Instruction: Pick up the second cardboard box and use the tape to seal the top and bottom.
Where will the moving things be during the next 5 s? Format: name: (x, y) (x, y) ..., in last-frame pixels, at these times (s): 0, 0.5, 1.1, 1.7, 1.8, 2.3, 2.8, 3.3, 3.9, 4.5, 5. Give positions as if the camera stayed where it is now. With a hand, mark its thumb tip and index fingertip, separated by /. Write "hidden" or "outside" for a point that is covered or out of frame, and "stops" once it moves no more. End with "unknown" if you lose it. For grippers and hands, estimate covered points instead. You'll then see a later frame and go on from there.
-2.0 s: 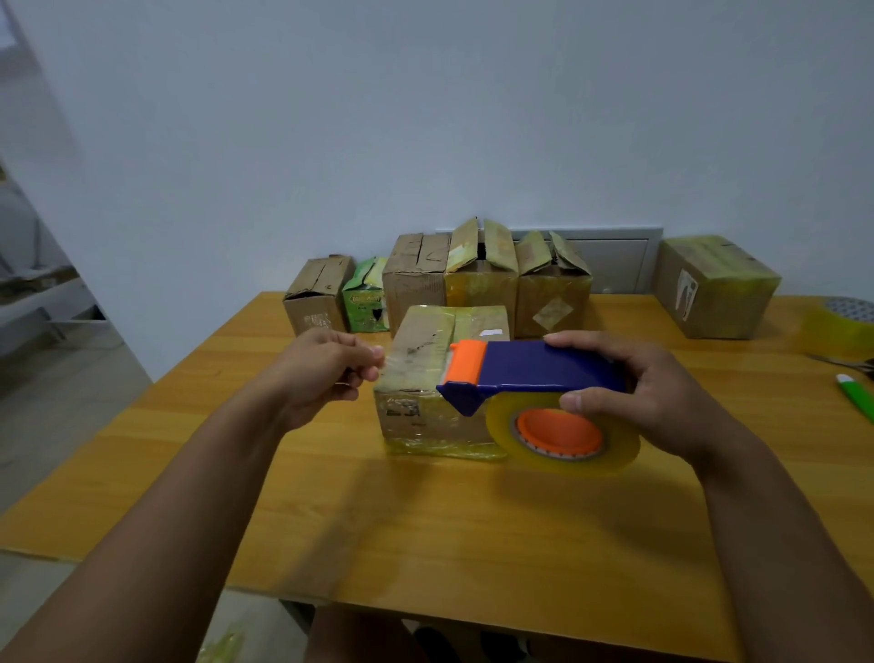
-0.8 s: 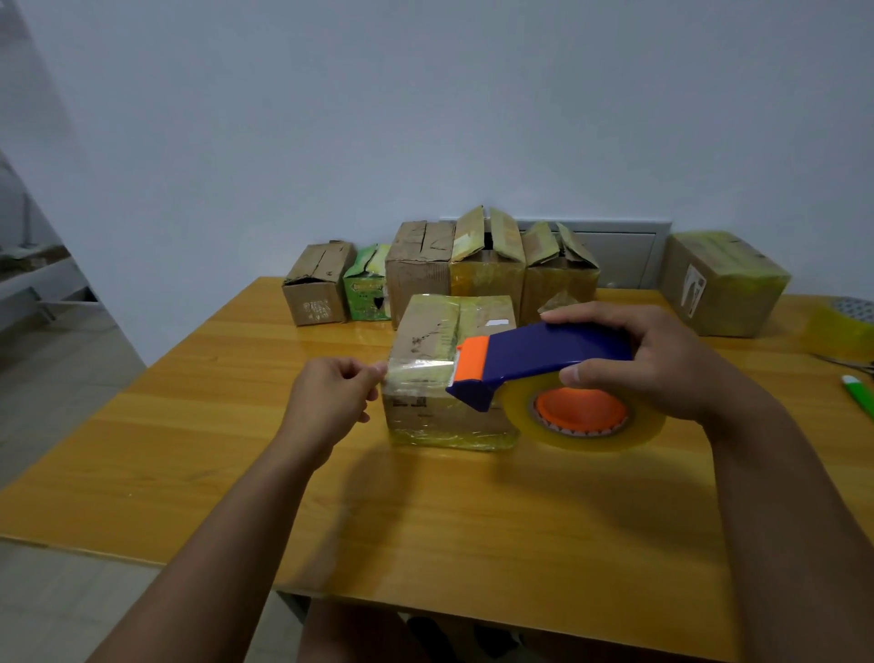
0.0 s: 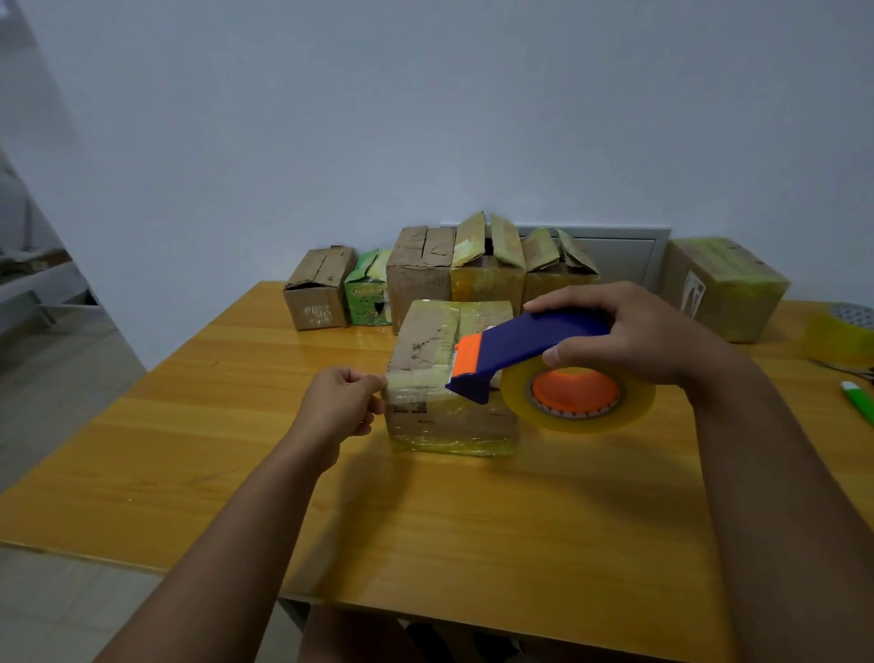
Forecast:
blue and orange tape dispenser with tape roll: (560, 364) (562, 365) (528, 368) (604, 395) (604, 401) (588, 420) (615, 429) (595, 426) (572, 379) stops
wide taped cardboard box with small white sticker: (445, 375) (448, 376) (435, 372) (446, 364) stops
left hand: (381, 375)/(376, 384) (442, 411)/(434, 381) (432, 402)/(420, 373) (426, 393)/(431, 369) (425, 394)/(430, 370) (494, 412)/(489, 376) (485, 398)/(484, 383) (490, 397)/(488, 381) (523, 398)/(485, 391) (489, 389)/(485, 383) (477, 418)/(480, 392)
right hand: (543, 358)/(519, 310) (547, 354)/(521, 309) (501, 349)/(492, 306) (616, 390)/(587, 339) (622, 397)/(589, 346) (605, 418)/(581, 368) (636, 430)/(607, 376) (572, 407)/(561, 373) (563, 357)/(598, 328) (570, 375)/(607, 340) (570, 376)/(608, 340)

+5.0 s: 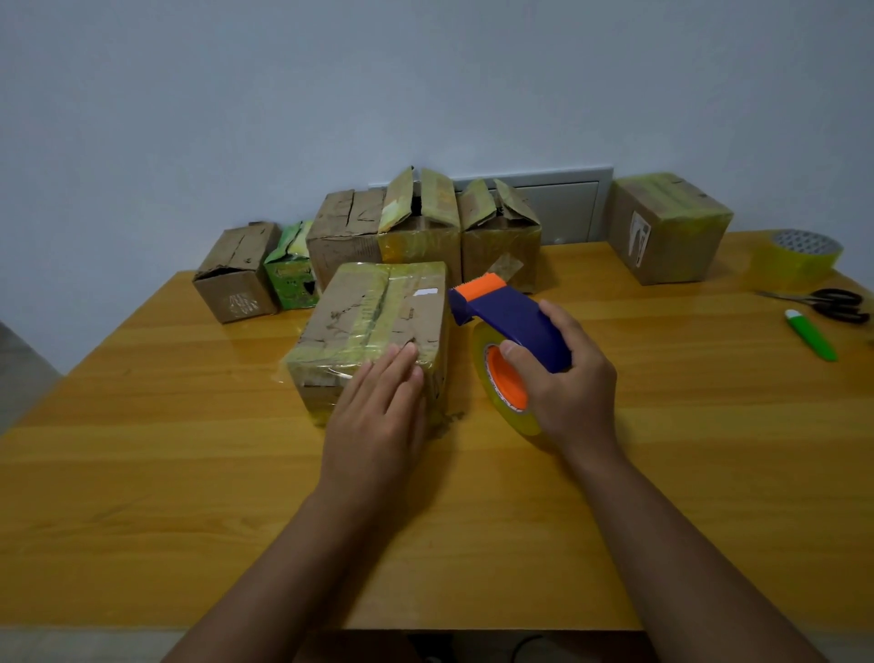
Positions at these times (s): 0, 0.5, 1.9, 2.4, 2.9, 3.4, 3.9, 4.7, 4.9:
wide taped cardboard box with small white sticker: (371, 342) (372, 339) (375, 351) (356, 356) (343, 359) (343, 359) (342, 363) (365, 355) (364, 356)
left hand: (415, 400)/(416, 370) (410, 371)/(410, 352) (421, 378)/(379, 356) (384, 377)/(366, 346) (377, 386)/(365, 347) (361, 403)/(362, 361) (344, 407)/(356, 354) (342, 382)/(350, 375) (398, 373)/(382, 350)

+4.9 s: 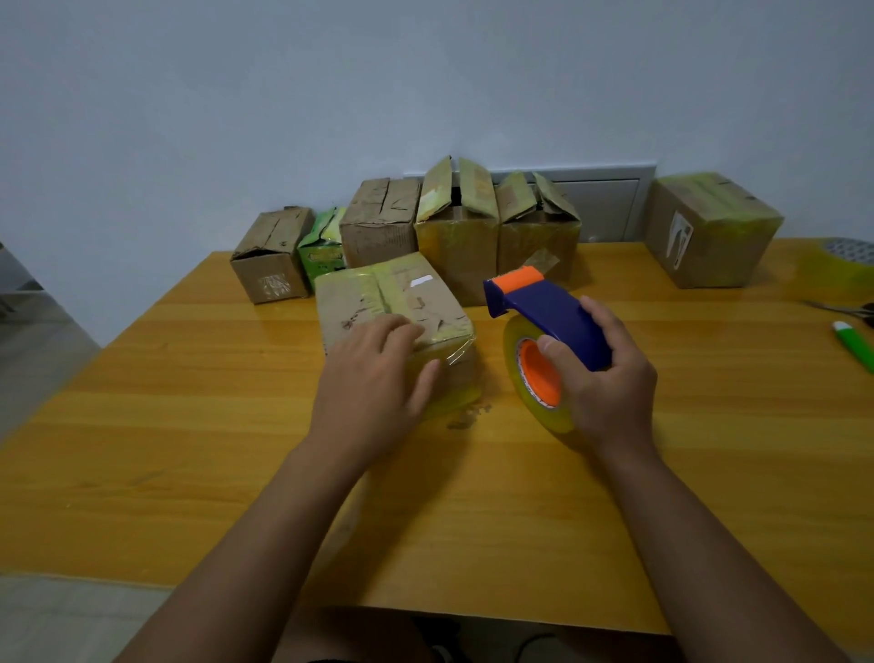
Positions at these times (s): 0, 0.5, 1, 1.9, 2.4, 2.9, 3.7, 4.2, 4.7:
blue and orange tape dispenser with tape roll: (550, 344) (552, 345) (638, 326) (649, 325) (669, 342) (796, 346) outside (867, 297) (793, 288)
wide taped cardboard box with small white sticker: (399, 342) (393, 339) (451, 377) (493, 383) (506, 384) (617, 382) (704, 300) (670, 293) (644, 250)
left hand: (432, 361)/(416, 338) (452, 358)/(421, 348) (481, 428)/(483, 378) (501, 312)/(464, 273) (532, 315)/(503, 279) (630, 418)/(652, 360) (720, 325)/(728, 287) (674, 324)/(693, 281) (651, 270)/(661, 237)
right hand: (550, 337)/(586, 295) (549, 335)/(592, 294) (640, 309)/(695, 277) (639, 322)/(697, 277) (662, 334)/(723, 291) (790, 330)/(871, 282) outside (870, 288)/outside (788, 281)/(850, 246)

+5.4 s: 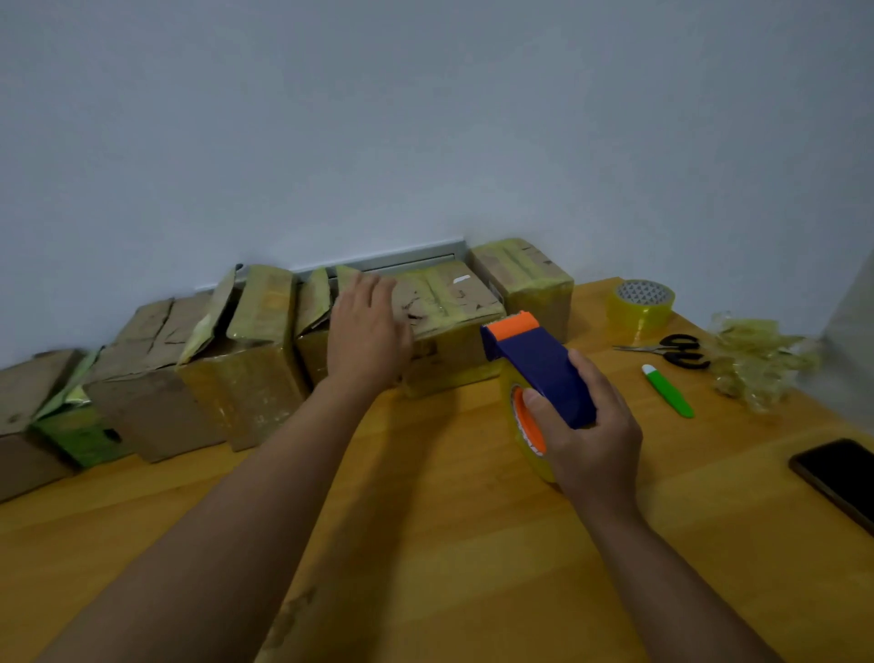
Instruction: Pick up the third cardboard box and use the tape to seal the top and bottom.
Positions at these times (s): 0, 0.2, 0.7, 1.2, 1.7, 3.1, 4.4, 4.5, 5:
blue and orange tape dispenser with tape roll: (541, 390) (512, 405) (500, 414) (497, 450) (442, 388) (516, 409) (318, 529) (297, 540) (239, 547)
wide taped cardboard box with small white sticker: (445, 325) (445, 325) (445, 325) (445, 325) (431, 323) (421, 364) (327, 432) stops
cardboard box with diamond tape patch and white label: (328, 325) (347, 330) (359, 366) (354, 425) (334, 453) (318, 488) outside outside outside
left hand: (403, 314)/(389, 272) (368, 341)/(357, 289) (380, 364)/(383, 325) (379, 427)/(382, 375) (354, 475)/(358, 410) (417, 395)/(413, 355) outside/(179, 513) outside/(179, 513) (86, 482)/(145, 486)
right hand: (527, 391)/(573, 349) (508, 409)/(545, 359) (503, 414)/(530, 362) (495, 443)/(536, 389) (428, 386)/(470, 345) (526, 411)/(572, 360) (338, 523)/(356, 431) (322, 540)/(339, 436) (280, 533)/(277, 433)

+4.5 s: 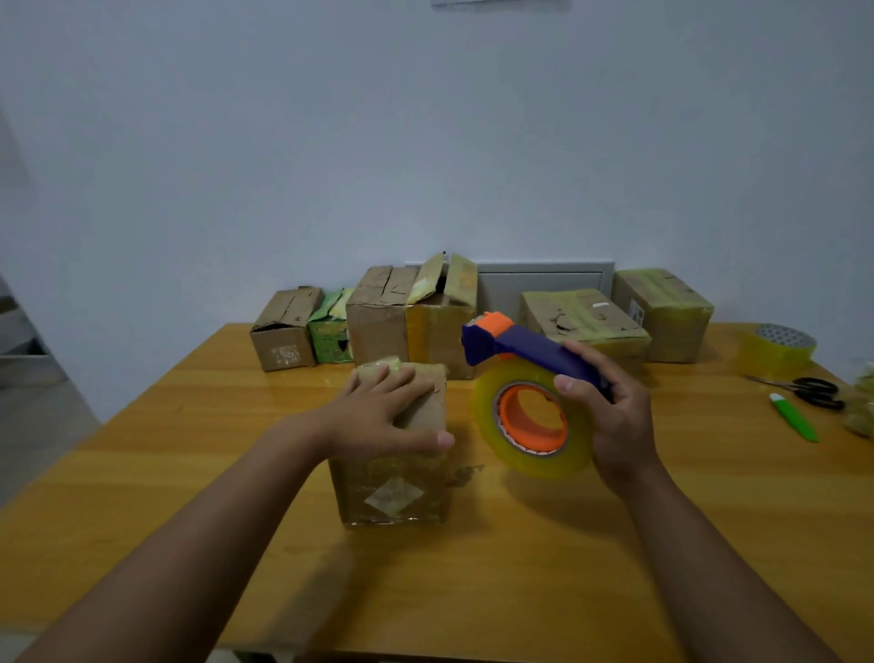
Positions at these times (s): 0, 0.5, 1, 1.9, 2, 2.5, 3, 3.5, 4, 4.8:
blue and orange tape dispenser with tape roll: (535, 390) (509, 381) (497, 385) (498, 391) (493, 395) (528, 401) (534, 402) (544, 387) (565, 380) (592, 377)
cardboard box with diamond tape patch and white label: (392, 444) (381, 439) (381, 439) (381, 439) (381, 439) (381, 439) (381, 439) (396, 442) (434, 457) (467, 449)
left hand: (447, 437)/(437, 378) (437, 330)/(452, 345) (416, 345)/(427, 360) (361, 339)/(370, 345) (357, 342)/(368, 350) (328, 336)/(331, 343) (363, 320)/(368, 331) (374, 335)/(378, 338) (424, 357)/(422, 342) (460, 363)/(451, 338)
right hand: (564, 382)/(562, 344) (545, 371)/(535, 329) (531, 375)/(520, 330) (526, 387)/(504, 334) (523, 395)/(500, 340) (556, 392)/(529, 344) (563, 393)/(545, 348) (579, 375)/(564, 336) (602, 366)/(584, 324) (618, 367)/(614, 320)

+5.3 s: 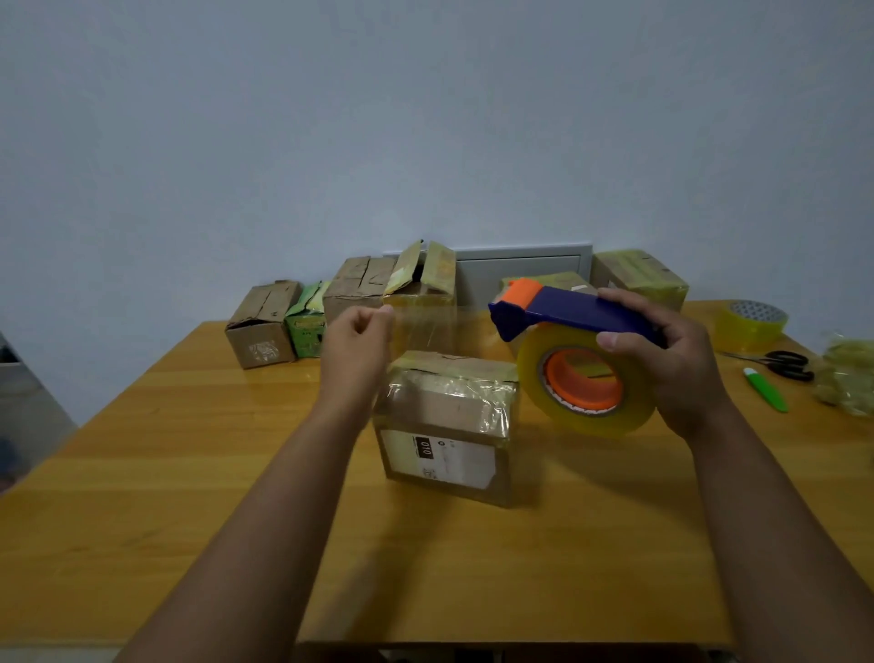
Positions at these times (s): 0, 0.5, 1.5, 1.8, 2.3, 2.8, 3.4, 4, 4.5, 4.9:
blue and orange tape dispenser with tape roll: (576, 353) (587, 362) (596, 378) (594, 359) (568, 361) (564, 381) (498, 383) (472, 380) (530, 404) (511, 418)
cardboard box with diamond tape patch and white label: (448, 428) (463, 425) (456, 412) (456, 412) (456, 412) (456, 409) (397, 407) (376, 407) (388, 409) (381, 402)
left hand: (386, 307)/(393, 323) (398, 325)/(406, 338) (404, 319)/(403, 332) (401, 309)/(401, 322) (392, 342)/(397, 348) (402, 366)/(406, 378) (357, 353)/(359, 364) (384, 368)/(382, 343) (388, 369)/(384, 343) (428, 417)/(414, 372)
right hand: (602, 342)/(600, 293) (609, 348)/(603, 300) (616, 360)/(600, 314) (611, 338)/(593, 294) (569, 338)/(550, 304) (567, 363)/(551, 325) (500, 367)/(491, 331) (480, 367)/(470, 330) (542, 398)/(525, 355) (516, 416)/(509, 371)

